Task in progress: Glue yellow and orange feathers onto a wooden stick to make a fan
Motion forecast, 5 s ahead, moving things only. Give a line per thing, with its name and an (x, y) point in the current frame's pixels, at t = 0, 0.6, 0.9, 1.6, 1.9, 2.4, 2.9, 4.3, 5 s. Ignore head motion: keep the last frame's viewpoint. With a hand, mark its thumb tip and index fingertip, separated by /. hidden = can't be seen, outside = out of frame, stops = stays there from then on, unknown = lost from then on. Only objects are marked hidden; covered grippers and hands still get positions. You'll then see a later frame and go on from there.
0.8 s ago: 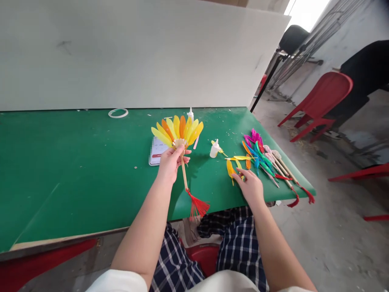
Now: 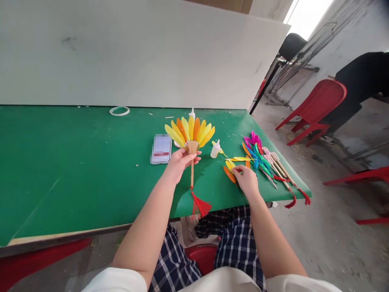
feather fan with wooden handle and red tassel: (192, 146) (200, 147) (202, 148) (205, 150) (204, 150) (205, 150) (203, 149) (211, 148) (206, 150)
golden yellow feather: (231, 165) (236, 157) (231, 153) (227, 150) (227, 151) (232, 157) (225, 158) (202, 143) (198, 150)
left hand: (197, 154)/(197, 148) (203, 156)/(204, 153) (204, 158)/(205, 153) (207, 159)/(207, 156) (207, 158)/(206, 155) (207, 159)/(207, 157) (206, 158)/(206, 154) (207, 159)/(209, 159) (206, 159)/(206, 160)
right hand: (233, 169)/(233, 171) (230, 155)/(227, 146) (223, 153)/(222, 150) (220, 151)/(219, 157) (218, 155)/(217, 155) (217, 157)/(216, 158) (217, 159)/(216, 157) (209, 160)/(209, 155) (209, 156)/(199, 161)

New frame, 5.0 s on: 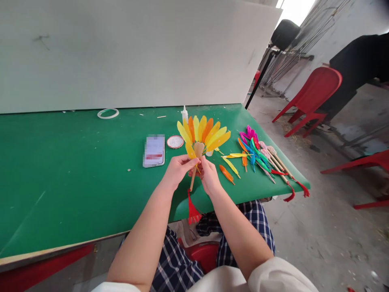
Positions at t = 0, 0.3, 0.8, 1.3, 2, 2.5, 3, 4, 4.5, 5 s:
feather fan with wooden handle and red tassel: (199, 149) (196, 152) (205, 150) (201, 152) (198, 154) (197, 154) (197, 155) (184, 147) (175, 144) (176, 146)
golden yellow feather: (190, 150) (195, 157) (177, 148) (177, 149) (176, 148) (179, 149) (179, 147) (180, 139) (186, 128) (195, 131)
left hand: (199, 159)/(200, 160) (202, 165)/(202, 169) (187, 152)/(188, 152) (188, 151)/(186, 152) (187, 152)/(187, 151) (186, 152)/(186, 153) (188, 152)/(188, 152) (189, 155)/(189, 147) (181, 151)/(183, 151) (183, 151)/(186, 152)
right hand: (202, 156)/(193, 162) (200, 159)/(196, 159) (203, 159)/(200, 158) (201, 161)/(200, 158) (198, 161)/(196, 161) (197, 162)/(194, 162) (197, 162)/(193, 163) (193, 157)/(188, 149) (184, 162)/(182, 150) (193, 143)/(191, 145)

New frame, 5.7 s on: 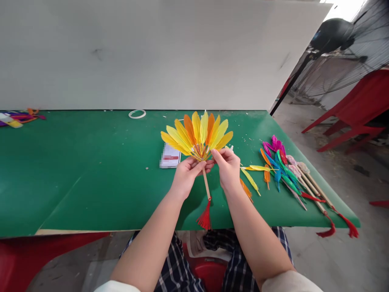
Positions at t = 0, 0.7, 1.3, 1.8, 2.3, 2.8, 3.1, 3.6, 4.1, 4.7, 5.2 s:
feather fan with wooden handle and red tassel: (200, 152) (196, 151) (198, 151) (198, 150) (200, 151) (197, 152) (195, 153) (201, 155) (294, 168) (308, 178) (308, 178)
golden yellow feather: (222, 142) (219, 141) (220, 141) (220, 143) (220, 144) (219, 142) (216, 144) (224, 146) (334, 175) (351, 185) (350, 186)
pale yellow feather: (235, 156) (235, 156) (235, 156) (235, 156) (235, 156) (235, 156) (235, 156) (235, 156) (235, 156) (251, 152) (252, 154)
left hand: (206, 161)/(207, 157) (202, 159)/(203, 156) (204, 159)/(205, 155) (204, 160)/(205, 153) (205, 162)/(206, 155) (197, 155)/(198, 155) (198, 156)/(198, 155) (204, 158)/(202, 157) (246, 166)/(246, 163) (247, 160)/(247, 152) unknown
right hand: (213, 150)/(215, 158) (210, 151)/(209, 154) (212, 151)/(210, 155) (203, 157)/(201, 159) (204, 156)/(202, 160) (200, 159)/(200, 160) (199, 160)/(199, 163) (205, 163)/(205, 169) (295, 177)/(290, 177) (310, 188)/(304, 189) (311, 188)/(304, 189)

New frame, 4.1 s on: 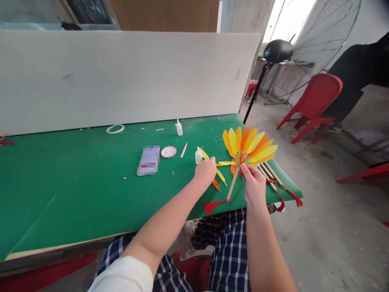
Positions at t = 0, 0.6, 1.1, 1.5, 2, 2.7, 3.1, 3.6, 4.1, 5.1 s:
feather fan with wooden handle and red tassel: (241, 158) (250, 165) (251, 164) (262, 166) (258, 165) (176, 151) (170, 153) (170, 154) (172, 153) (161, 160)
golden yellow feather: (264, 159) (279, 165) (279, 166) (292, 170) (285, 168) (189, 142) (182, 144) (183, 145) (184, 145) (181, 150)
pale yellow feather: (205, 154) (219, 151) (221, 152) (222, 153) (227, 147) (155, 151) (148, 153) (153, 154) (147, 155) hidden
left hand: (213, 163)/(214, 160) (216, 158)/(216, 152) unknown
right hand: (241, 165)/(240, 166) (251, 171)/(249, 173) (252, 172)/(250, 173) (262, 174)/(260, 175) (258, 172)/(256, 173) (178, 155)/(180, 157) (172, 158)/(174, 160) (172, 159)/(175, 161) stops

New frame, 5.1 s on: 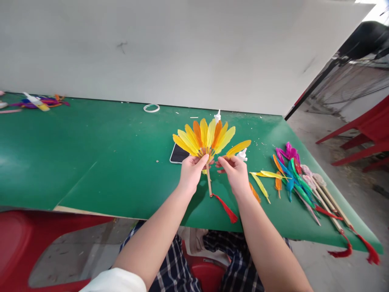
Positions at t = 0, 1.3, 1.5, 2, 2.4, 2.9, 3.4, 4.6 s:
feather fan with wooden handle and red tassel: (205, 153) (208, 155) (213, 158) (219, 167) (220, 167) (220, 167) (220, 166) (223, 165)
golden yellow feather: (238, 148) (216, 158) stops
left hand: (209, 154)/(209, 154) (210, 160)/(209, 162) (213, 163)/(214, 162) (218, 174)/(221, 174) (220, 175)/(224, 174) (220, 175)/(222, 175) (221, 174)/(222, 173) (225, 168)/(226, 166)
right hand: (219, 157)/(219, 161) (233, 162)/(244, 154) (243, 156)/(275, 127) (234, 175)/(230, 162) (231, 173)/(228, 166) (230, 173)/(229, 165) (232, 171)/(231, 164) (243, 153)/(245, 156)

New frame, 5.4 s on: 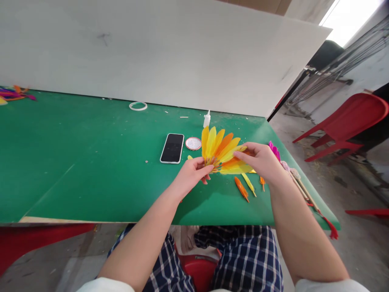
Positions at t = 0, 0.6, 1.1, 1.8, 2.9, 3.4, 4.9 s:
feather fan with wooden handle and red tassel: (213, 163) (202, 153) (195, 152) (185, 151) (197, 170) stops
pale yellow feather: (190, 157) (190, 157) (191, 161) (193, 165) (218, 145) (202, 151) (158, 142)
small white glue bottle: hidden (230, 156) (230, 156) (230, 156) (230, 156) (230, 156) (197, 143)
left hand: (216, 166)/(216, 166) (208, 157)/(206, 154) (200, 152)/(200, 151) (188, 158)/(189, 153) (199, 178)/(175, 156) (200, 164)/(198, 158) (166, 142)/(160, 136)
right hand: (235, 153)/(233, 153) (249, 145)/(246, 142) (198, 183)/(195, 186) (196, 167)/(200, 166) (221, 147)/(219, 145) (208, 155)/(208, 153) (200, 153)/(200, 148)

